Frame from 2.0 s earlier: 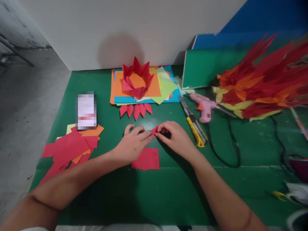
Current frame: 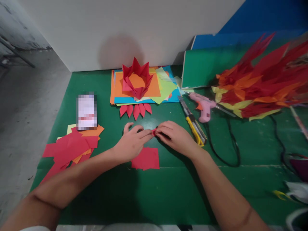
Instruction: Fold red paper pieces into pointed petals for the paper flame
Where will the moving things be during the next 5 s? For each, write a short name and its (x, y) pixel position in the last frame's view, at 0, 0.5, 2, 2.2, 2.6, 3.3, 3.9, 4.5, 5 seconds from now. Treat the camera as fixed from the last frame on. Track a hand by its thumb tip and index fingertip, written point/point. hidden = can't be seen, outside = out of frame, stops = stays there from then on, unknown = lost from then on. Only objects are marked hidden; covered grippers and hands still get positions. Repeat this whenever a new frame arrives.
left hand: (142, 139)/(153, 136) (142, 140)/(152, 137) (141, 141)/(153, 137) (142, 141)/(154, 137) (143, 141)/(154, 137) (144, 140)/(150, 136) (148, 142)/(153, 137) stops
right hand: (157, 134)/(155, 135) (155, 132)/(157, 134) (156, 132)/(157, 134) (158, 132)/(156, 133) (161, 131)/(150, 126) (156, 132)/(155, 135) stops

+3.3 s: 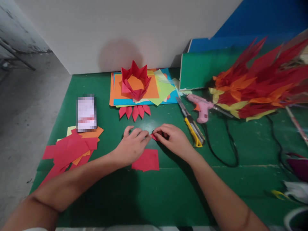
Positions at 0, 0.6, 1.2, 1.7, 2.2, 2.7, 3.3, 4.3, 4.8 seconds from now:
left hand: (143, 141)/(149, 137) (148, 143)/(152, 138) (148, 143)/(153, 139) (148, 144)/(153, 140) (149, 144)/(153, 139) (149, 145)/(153, 139) (148, 144)/(153, 139) (151, 130)/(150, 133) (156, 135)/(151, 135)

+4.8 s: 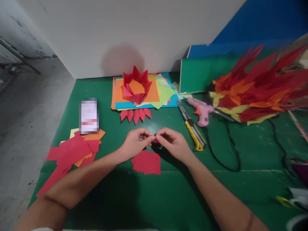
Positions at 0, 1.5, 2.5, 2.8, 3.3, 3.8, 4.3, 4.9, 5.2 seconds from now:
right hand: (155, 136)/(157, 139) (156, 137)/(154, 139) (162, 140)/(151, 138) (162, 139)/(149, 136) (157, 135)/(157, 137) (158, 135)/(158, 138) (157, 137)/(157, 140) (158, 138)/(159, 142) (155, 140)/(156, 143)

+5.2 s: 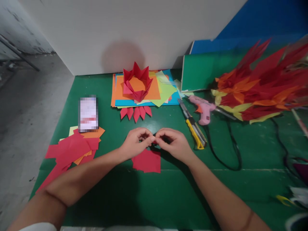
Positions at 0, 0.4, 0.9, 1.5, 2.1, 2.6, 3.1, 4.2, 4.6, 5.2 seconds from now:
small red paper piece: (154, 139) (156, 141) (156, 140) (157, 132) (157, 132) (156, 132) (157, 131) (162, 132) (160, 132) (158, 133)
right hand: (155, 138)/(156, 142) (155, 138)/(158, 143) (157, 136)/(159, 133) (157, 135)/(154, 136) (158, 135)/(155, 136) (157, 134)/(157, 134) (157, 136)/(159, 136) (157, 133)/(167, 131) (157, 133)/(167, 132) (155, 135)/(162, 129)

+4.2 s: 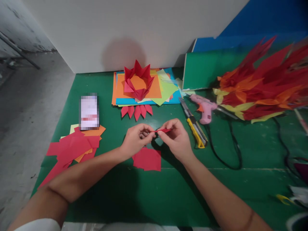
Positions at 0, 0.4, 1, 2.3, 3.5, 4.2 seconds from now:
small red paper piece: (163, 130) (161, 131) (159, 131) (162, 115) (157, 107) (157, 107)
small red paper piece: (147, 158) (147, 158) (147, 158) (147, 158) (148, 155) (141, 136)
left hand: (154, 134)/(152, 132) (156, 131)/(153, 133) (157, 133)/(149, 135) (148, 126)/(147, 129) (150, 162)/(150, 141) (142, 135)/(144, 127)
right hand: (158, 131)/(168, 130) (158, 131)/(168, 131) (156, 134)/(162, 127) (166, 114)/(164, 115) (152, 142)/(150, 132) (152, 139)/(148, 139)

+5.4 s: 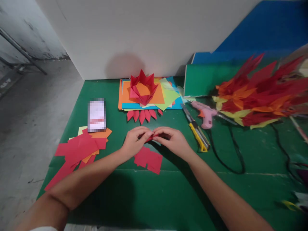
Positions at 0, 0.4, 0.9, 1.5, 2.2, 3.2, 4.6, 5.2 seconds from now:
small red paper piece: (151, 137) (153, 129) (152, 132) (151, 132) (152, 131) (152, 136) (153, 137) (155, 137)
left hand: (152, 133)/(154, 136) (152, 131)/(153, 130) (152, 133)/(151, 130) (150, 133)/(148, 131) (148, 133)/(143, 129) (148, 138)/(152, 134) (146, 146)/(153, 142) (148, 150)/(152, 142)
right hand: (153, 137)/(154, 137) (154, 131)/(157, 129) (154, 132)/(155, 133) (154, 132)/(156, 134) (153, 133)/(151, 131) (153, 136)/(153, 139) (152, 135)/(153, 137) (157, 134)/(161, 131)

